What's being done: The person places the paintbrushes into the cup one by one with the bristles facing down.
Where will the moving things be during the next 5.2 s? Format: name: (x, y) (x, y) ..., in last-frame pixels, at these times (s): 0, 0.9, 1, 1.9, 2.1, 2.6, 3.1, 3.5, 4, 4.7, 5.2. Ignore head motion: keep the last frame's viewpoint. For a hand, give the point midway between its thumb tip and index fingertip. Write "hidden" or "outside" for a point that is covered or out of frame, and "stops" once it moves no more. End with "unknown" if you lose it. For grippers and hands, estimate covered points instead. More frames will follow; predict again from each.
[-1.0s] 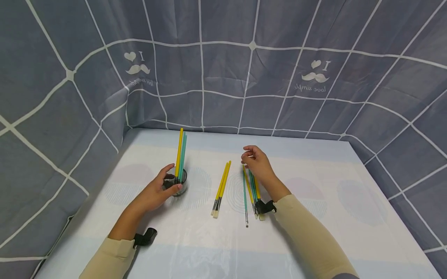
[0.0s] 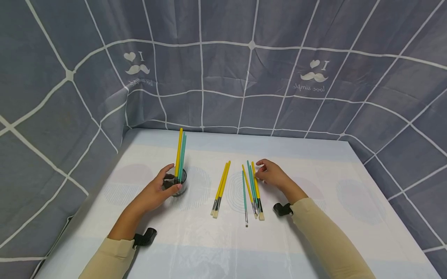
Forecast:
wide yellow paintbrush: (257, 191) (258, 191) (258, 191) (257, 186) (256, 183) (250, 177) (242, 173) (233, 167) (217, 160) (202, 155) (195, 147)
right hand: (253, 170) (251, 172) (251, 172) (251, 168) (250, 165) (245, 158) (238, 153) (231, 148) (217, 141) (203, 135) (197, 129)

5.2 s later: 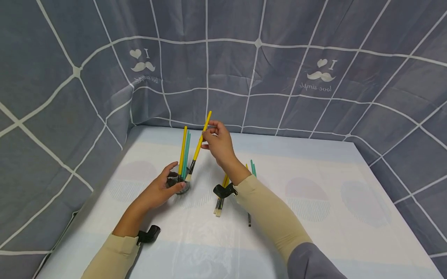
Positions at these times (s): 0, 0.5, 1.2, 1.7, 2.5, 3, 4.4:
wide yellow paintbrush: (200, 146) (194, 149) (188, 157) stops
right hand: (202, 127) (196, 132) (188, 144) (187, 147) (221, 148) (246, 152) (254, 171)

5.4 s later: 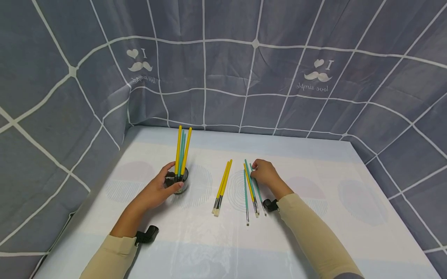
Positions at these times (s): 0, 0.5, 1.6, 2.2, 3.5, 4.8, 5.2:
thin teal paintbrush: (258, 189) (259, 187) (251, 178) (240, 176) (215, 164) (194, 149) (192, 153)
right hand: (251, 172) (251, 169) (244, 156) (235, 154) (214, 140) (198, 128) (193, 133)

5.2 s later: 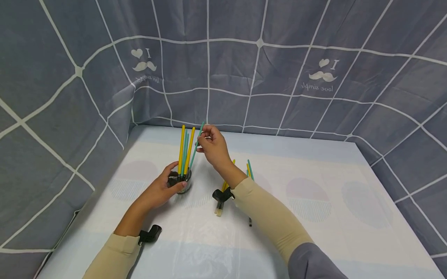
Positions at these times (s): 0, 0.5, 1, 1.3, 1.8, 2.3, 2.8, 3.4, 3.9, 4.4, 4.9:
thin teal paintbrush: (195, 153) (191, 160) stops
thin teal paintbrush: (251, 173) (251, 173) (251, 173) (251, 173) (251, 173) (251, 173) (251, 173) (258, 187) (259, 186) (259, 185) (253, 177)
right hand: (197, 133) (192, 141) (191, 148) (198, 151) (223, 152) (246, 160) (250, 169) (250, 170) (249, 170) (249, 169) (244, 161)

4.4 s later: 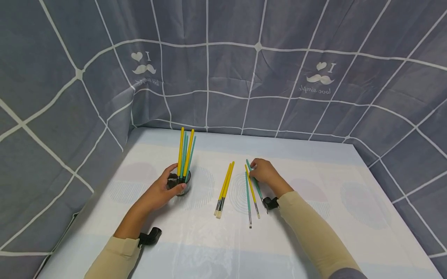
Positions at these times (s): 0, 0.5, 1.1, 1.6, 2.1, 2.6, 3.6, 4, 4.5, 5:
thin teal paintbrush: (258, 187) (251, 179) (230, 170) (210, 155) (203, 145) (193, 156) (192, 161) stops
right hand: (248, 170) (243, 162) (226, 150) (211, 137) (205, 129) (195, 139) (195, 153) (212, 155) (236, 160) (248, 168)

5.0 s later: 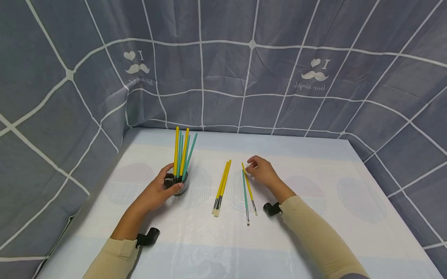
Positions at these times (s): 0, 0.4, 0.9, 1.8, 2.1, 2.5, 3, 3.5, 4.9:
thin yellow paintbrush: (249, 189) (249, 189) (249, 189) (251, 188) (251, 188) (252, 189) (251, 184) (246, 180) (219, 170)
right hand: (244, 166) (244, 171) (244, 172) (243, 173) (243, 173) (244, 173) (243, 168) (238, 162) (215, 150)

